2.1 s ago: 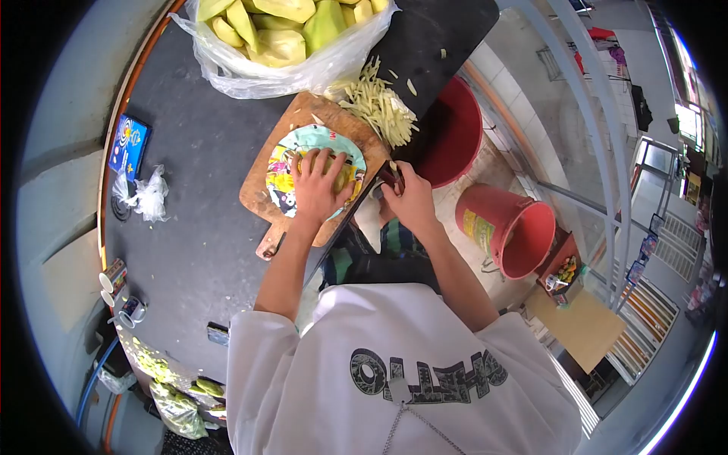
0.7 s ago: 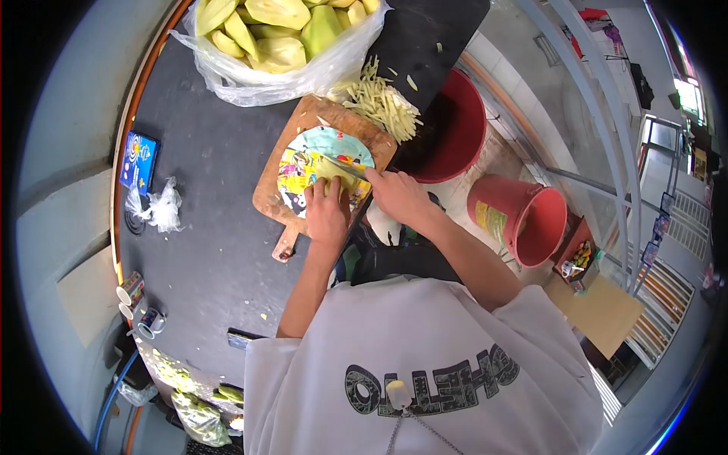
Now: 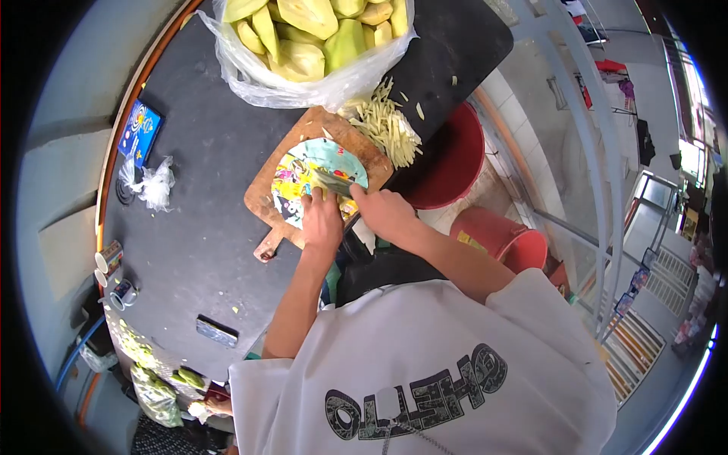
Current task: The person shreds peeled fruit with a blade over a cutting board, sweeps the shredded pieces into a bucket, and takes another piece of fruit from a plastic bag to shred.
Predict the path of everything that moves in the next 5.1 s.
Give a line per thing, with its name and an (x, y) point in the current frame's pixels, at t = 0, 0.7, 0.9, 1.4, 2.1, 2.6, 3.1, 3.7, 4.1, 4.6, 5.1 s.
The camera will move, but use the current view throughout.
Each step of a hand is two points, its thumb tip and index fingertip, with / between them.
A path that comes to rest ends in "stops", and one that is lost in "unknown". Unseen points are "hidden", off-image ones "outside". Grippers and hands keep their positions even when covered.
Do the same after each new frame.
kitchen knife: (339, 184) (342, 187) (324, 193) (332, 192) (333, 198) (329, 201) (333, 202) (337, 204) stops
right hand: (366, 207)/(364, 196) (361, 205)/(361, 195) (351, 210)/(346, 196) (358, 211)/(356, 200) (357, 213)/(355, 203) (357, 216)/(354, 205) (357, 217)/(355, 204) (363, 221)/(361, 207) (364, 226)/(364, 212) (365, 222)/(361, 207) (359, 221)/(360, 204)

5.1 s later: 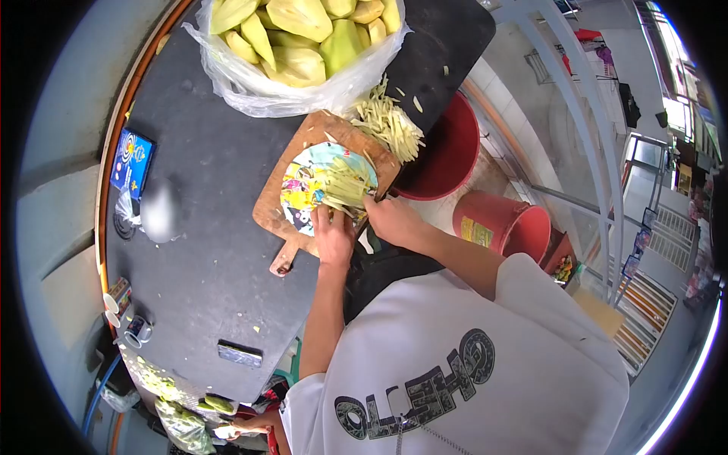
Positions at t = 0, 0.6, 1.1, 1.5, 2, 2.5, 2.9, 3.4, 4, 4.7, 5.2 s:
kitchen knife: (355, 208) (356, 211) (354, 212) (355, 214) (353, 217) (354, 218) (353, 220) (355, 221) (351, 220) (345, 213) (383, 192)
colorful cartoon-print mat: (326, 188) (326, 188) (326, 188) (326, 188) (326, 188) (326, 188) (326, 188) (326, 188) (326, 188) (328, 188) (335, 176)
left hand: (343, 216)/(344, 207) (345, 219)/(343, 210) (346, 221)/(344, 208) (346, 219)/(344, 209) (344, 222)/(340, 212) (347, 223)/(340, 215) (345, 221)/(340, 213) (342, 221)/(339, 213) (337, 222)/(338, 214) (314, 217)/(304, 220) (342, 196)/(338, 195)
right hand: (375, 221)/(373, 204) (375, 223)/(373, 209) (374, 226)/(372, 211) (373, 228)/(373, 215) (372, 230)/(371, 218) (372, 233)/(373, 220) (370, 232)/(367, 211) (370, 233)/(368, 215) (364, 235)/(365, 223) (360, 227)/(368, 220) (389, 212)/(399, 210)

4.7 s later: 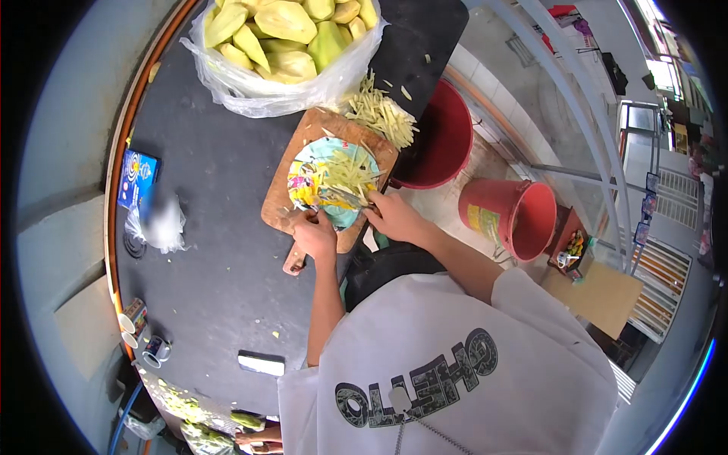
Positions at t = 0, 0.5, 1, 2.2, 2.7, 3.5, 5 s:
kitchen knife: (350, 200) (384, 174) (458, 140) (374, 87) (370, 89) (374, 99) (376, 102)
colorful cartoon-print mat: (331, 182) (337, 168) (381, 114) (314, 188) stops
sliced peeled green fruit: (347, 176) (356, 167) (413, 108) hidden hidden hidden hidden
left hand: (321, 211)/(312, 215) (346, 185)/(342, 185) (401, 122)/(396, 124) (299, 211)/(300, 205) (300, 211)/(301, 206) stops
right hand: (366, 211)/(374, 205) (393, 192)/(401, 190) (454, 158)/(459, 158) (381, 72)/(386, 75) (376, 74)/(379, 75) (385, 69)/(388, 68) (384, 78)/(386, 77)

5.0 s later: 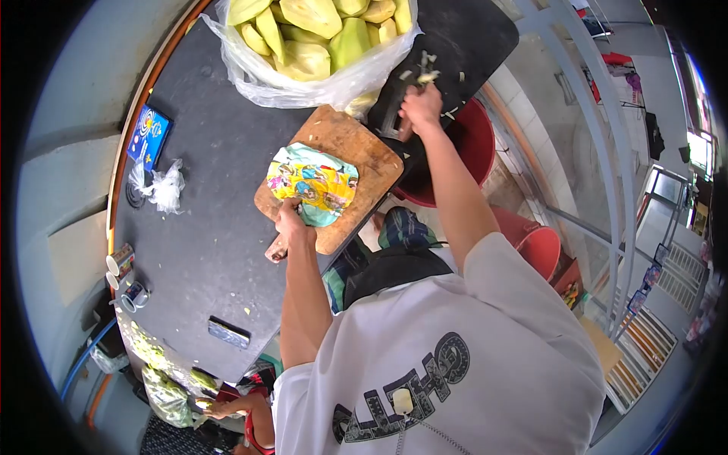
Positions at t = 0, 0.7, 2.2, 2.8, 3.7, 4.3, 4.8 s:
kitchen knife: (395, 111) (473, 161) (499, 203) (477, 187) (417, 177) (363, 187) (359, 186)
colorful cartoon-print mat: (313, 182) (312, 183) (334, 169) stops
left hand: (295, 199)/(297, 197) (293, 196)/(294, 192) (466, 177)/(495, 165) (394, 21)/(386, 19) (333, 192)/(311, 177) (337, 187)/(330, 176) (334, 182)/(323, 174)
right hand: (409, 88)/(410, 88) (477, 151)/(488, 142) (493, 224)/(502, 216) (476, 214)/(487, 201) (425, 197)/(429, 182) (376, 207)/(379, 196) (373, 210)/(377, 198)

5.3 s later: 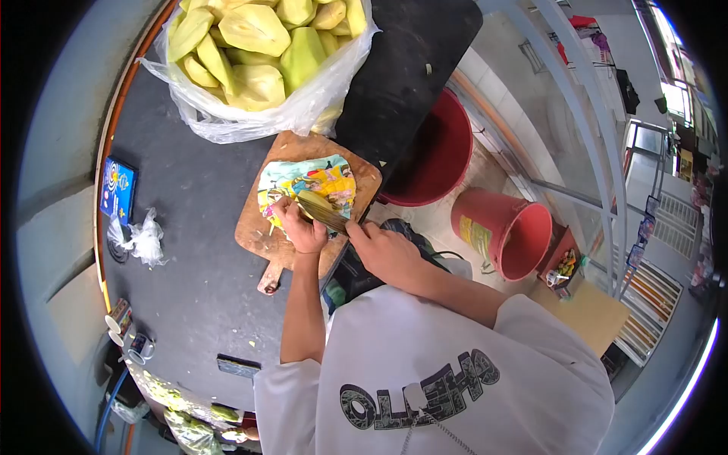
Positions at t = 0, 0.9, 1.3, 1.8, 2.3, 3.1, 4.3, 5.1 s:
kitchen knife: (330, 217) (332, 219) (334, 207) (331, 214) (331, 212) (329, 208) (324, 204) (352, 192)
right hand: (357, 244)/(355, 227) (367, 243)/(363, 233) (361, 231)/(359, 222) (364, 237)/(363, 229) (358, 236)/(365, 228) (347, 222)/(353, 214) (353, 224)/(342, 201) (366, 210)/(376, 207)

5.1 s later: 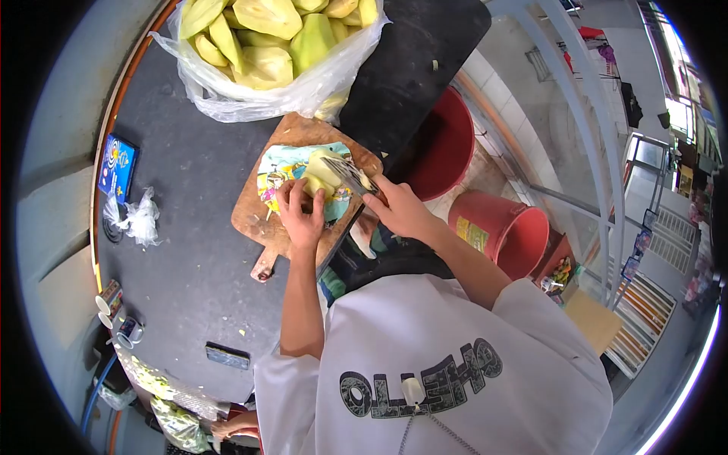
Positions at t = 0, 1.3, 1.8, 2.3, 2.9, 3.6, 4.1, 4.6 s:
kitchen knife: (353, 179) (345, 194) (344, 195) (344, 194) (340, 195) (319, 195) (320, 193) (333, 193)
peeled green fruit piece: (317, 182) (314, 184) (313, 185) (312, 185) (311, 186) (306, 193) (309, 191) (312, 187)
left hand: (318, 191)/(304, 180) (314, 198)/(304, 188) (313, 198)/(303, 187) (314, 198)/(304, 187) (314, 197)/(303, 187) (308, 204)/(300, 197) (311, 201)/(298, 192) (319, 201)/(303, 186)
right hand: (367, 197)/(376, 195) (359, 196)/(366, 203) (358, 197)/(361, 203) (356, 197)/(361, 203) (351, 195)/(358, 201) (333, 210)/(342, 207) (336, 211)/(343, 204) (346, 209)/(354, 205)

